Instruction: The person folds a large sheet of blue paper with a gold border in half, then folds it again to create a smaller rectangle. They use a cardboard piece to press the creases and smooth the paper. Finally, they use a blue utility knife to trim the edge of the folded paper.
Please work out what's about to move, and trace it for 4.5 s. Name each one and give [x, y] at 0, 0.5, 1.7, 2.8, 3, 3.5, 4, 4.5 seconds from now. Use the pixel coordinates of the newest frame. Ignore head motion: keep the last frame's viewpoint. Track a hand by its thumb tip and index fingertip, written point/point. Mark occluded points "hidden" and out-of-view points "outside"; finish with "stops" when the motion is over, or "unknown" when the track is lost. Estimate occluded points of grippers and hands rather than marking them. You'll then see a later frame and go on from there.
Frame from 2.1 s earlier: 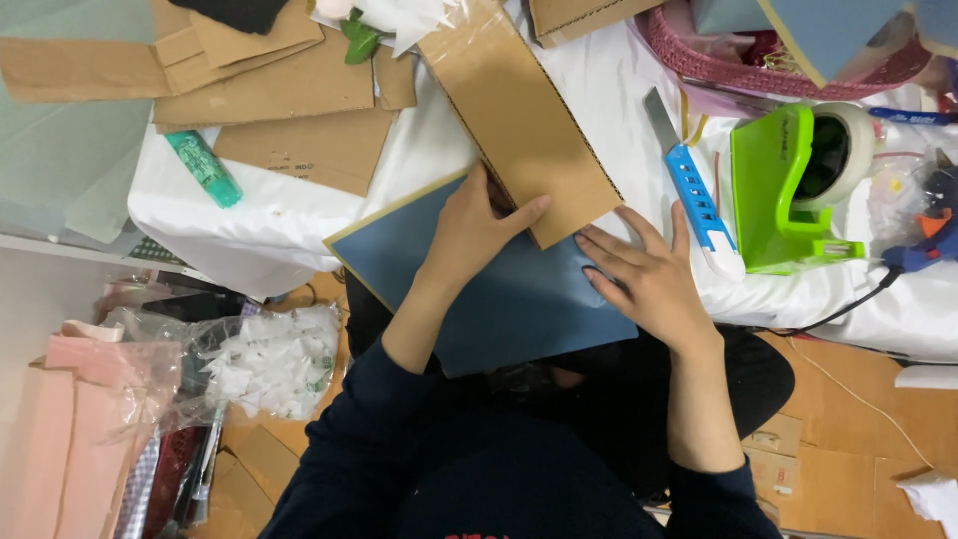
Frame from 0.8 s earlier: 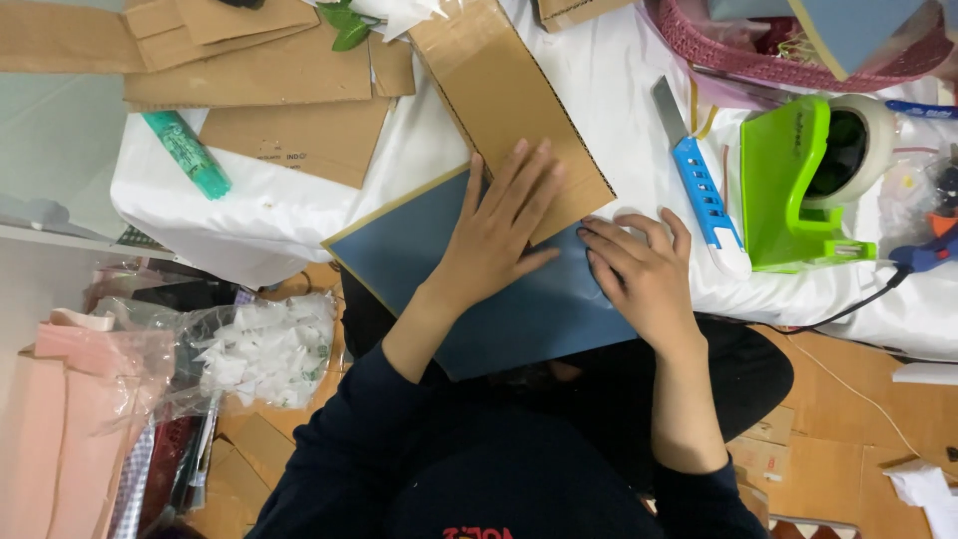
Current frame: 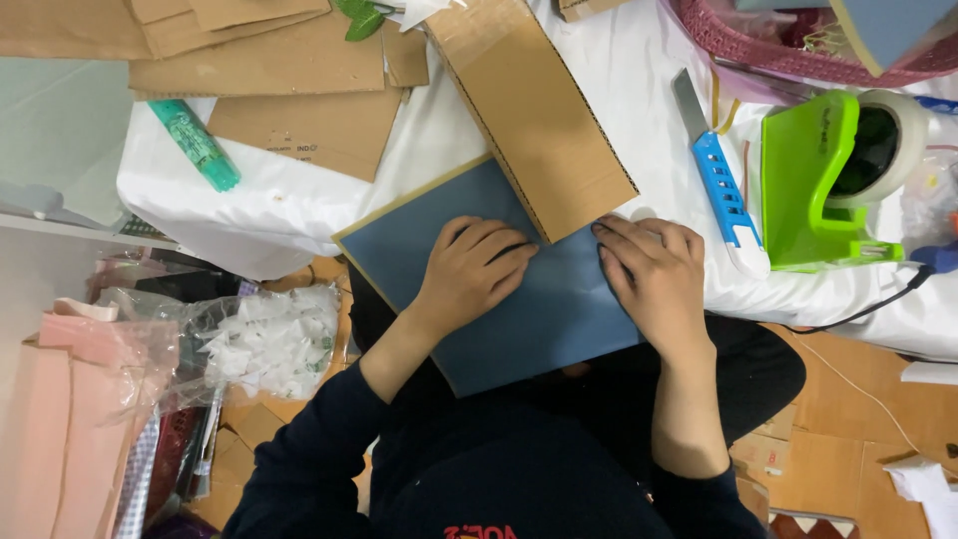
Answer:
blue paper sheet with gold border: [509, 284] [507, 284] [500, 254] [515, 241] [516, 235] [506, 230] [507, 228] [515, 232]
long cardboard box with flower bouquet: [530, 117] [530, 117] [548, 127] [344, 58] stops
right hand: [603, 244]/[596, 231] [598, 242]/[598, 237] [636, 156]/[610, 158] [419, 53]/[425, 37] [474, 7]/[497, 41] outside outside [574, 236]/[600, 211]

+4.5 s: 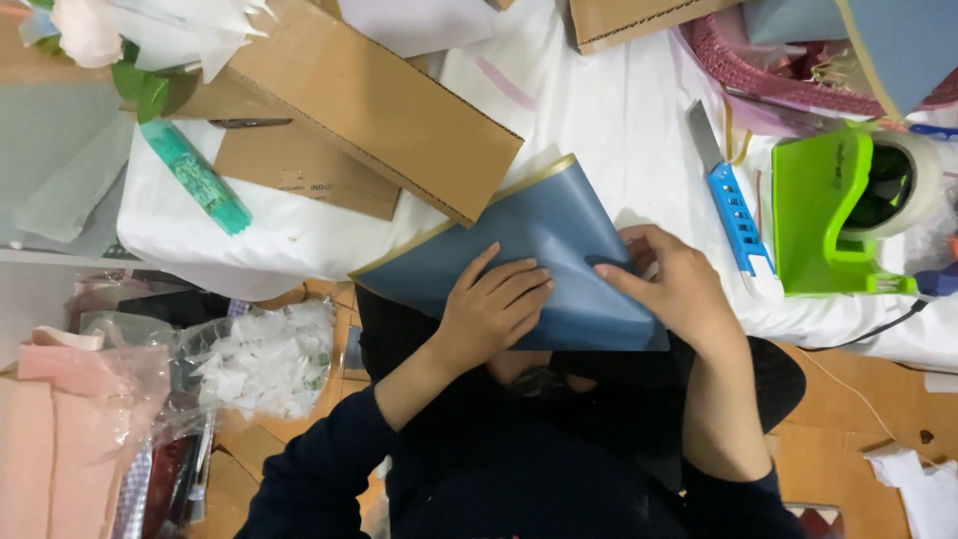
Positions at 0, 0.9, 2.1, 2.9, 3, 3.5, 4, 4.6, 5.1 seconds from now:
blue paper sheet with gold border: [536, 266] [611, 233] [628, 227] [600, 238] [598, 240] [603, 243] [603, 205] [608, 224] [609, 226]
left hand: [545, 299]/[551, 284] [622, 260]/[641, 228] [651, 241]/[665, 213] [644, 179]/[621, 109] [650, 185]/[650, 127] [656, 219]/[640, 153] [664, 195]/[652, 110] [548, 311]/[544, 316] [535, 303]/[541, 300]
right hand: [597, 271]/[620, 243] [727, 276]/[748, 268] [700, 326]/[699, 328] [692, 351]/[672, 306] [694, 348]/[665, 307] [687, 339]/[678, 313] [678, 324]/[662, 281] [682, 321]/[681, 297] [676, 324]/[675, 299]

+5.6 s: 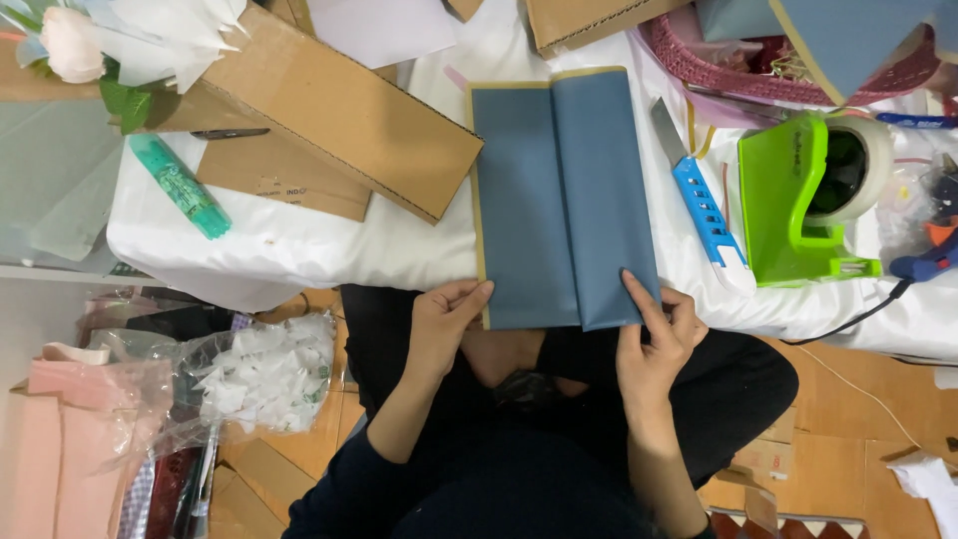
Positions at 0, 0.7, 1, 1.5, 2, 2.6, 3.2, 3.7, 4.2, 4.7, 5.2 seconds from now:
blue paper sheet with gold border: [563, 202] [561, 201] [559, 202] [555, 195] [553, 194] [555, 185] [552, 190] [559, 183] [600, 189] stops
left hand: [499, 279]/[500, 283] [499, 310]/[492, 292] [498, 307]/[493, 293] [489, 300]/[484, 264] [479, 303]/[472, 260] [601, 230]/[619, 191] [642, 172]/[632, 124] [642, 147]/[639, 85] [622, 144]/[632, 128] [636, 173]/[638, 141] [625, 153]/[636, 135]
right hand: [639, 301]/[625, 278] [641, 303]/[625, 279] [635, 305]/[603, 271] [618, 297]/[593, 270] [614, 297]/[592, 272] [613, 299]/[594, 264] [620, 301]/[599, 265] [660, 296]/[672, 248] [704, 286]/[749, 266] [700, 149]/[724, 144] [721, 102]/[744, 129]

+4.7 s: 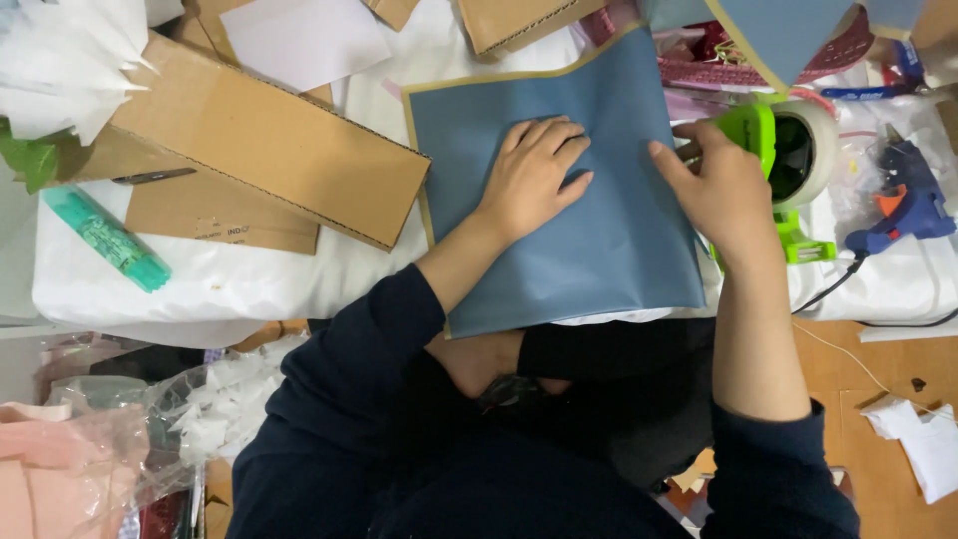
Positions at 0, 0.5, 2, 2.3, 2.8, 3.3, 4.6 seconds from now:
blue paper sheet with gold border: [557, 195] [560, 192] [559, 197] [558, 195] [546, 196] [517, 198] [504, 198]
left hand: [589, 175]/[588, 142] [576, 158]/[584, 138] [572, 161]/[575, 136] [573, 159]/[574, 133] [569, 163]/[571, 137] [566, 135]/[559, 105] [543, 121]/[536, 87]
right hand: [648, 149]/[672, 140] [665, 97]/[691, 123] [656, 69]/[683, 61] [658, 64]/[684, 61] [660, 246]/[681, 249] [581, 290]/[625, 236] [578, 267]/[578, 224]

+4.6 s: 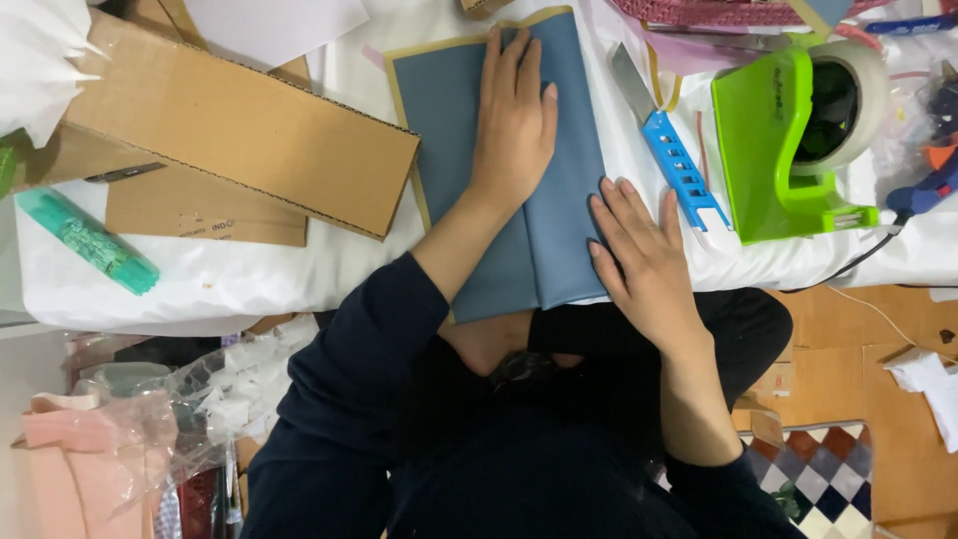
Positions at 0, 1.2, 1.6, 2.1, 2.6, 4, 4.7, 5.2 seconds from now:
left hand: [549, 82]/[539, 41] [587, 102]/[542, 54] [589, 103]/[544, 50] [590, 101]/[536, 43] [580, 97]/[556, 46] [577, 105]/[566, 73] [589, 129]/[586, 75] [611, 168]/[592, 85]

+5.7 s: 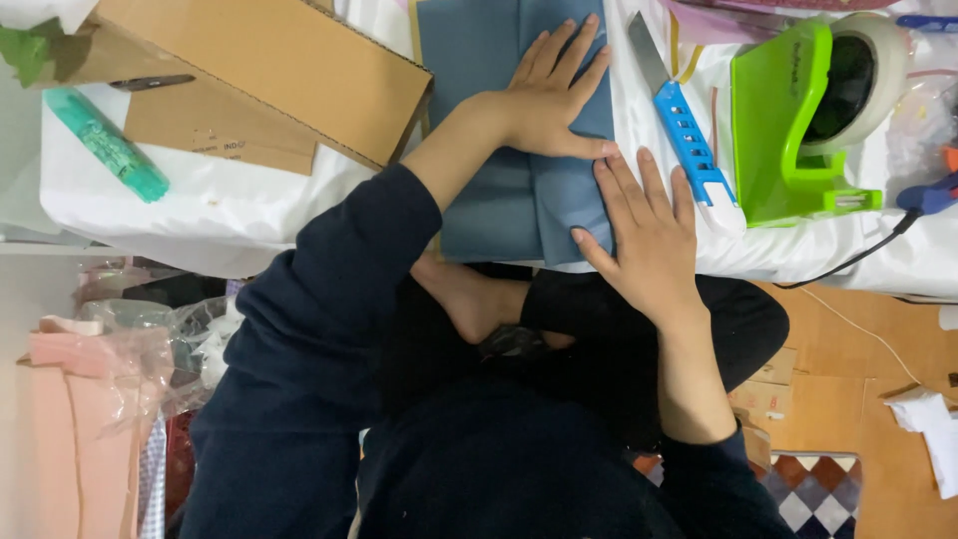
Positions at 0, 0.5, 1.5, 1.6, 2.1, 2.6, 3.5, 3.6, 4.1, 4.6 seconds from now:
blue utility knife: [680, 121] [680, 121] [680, 121] [680, 121] [680, 101] [676, 100] [676, 100] [676, 100] [676, 100] hidden
left hand: [612, 151]/[613, 46] [608, 113]/[609, 53] [626, 115]/[607, 59] [627, 115]/[605, 58] [624, 109]/[609, 48] [603, 95]/[600, 52] [600, 98]/[598, 47] [601, 98]/[599, 48] [593, 98]/[599, 46] [601, 94]/[581, 22]
right hand: [577, 229]/[598, 164] [579, 234]/[596, 171] [666, 229]/[674, 204] [690, 185]/[703, 157] [664, 158]/[677, 121] [592, 195]/[604, 147] [593, 192]/[597, 148] [595, 192]/[600, 147] [589, 140]/[624, 78] [602, 72]/outside

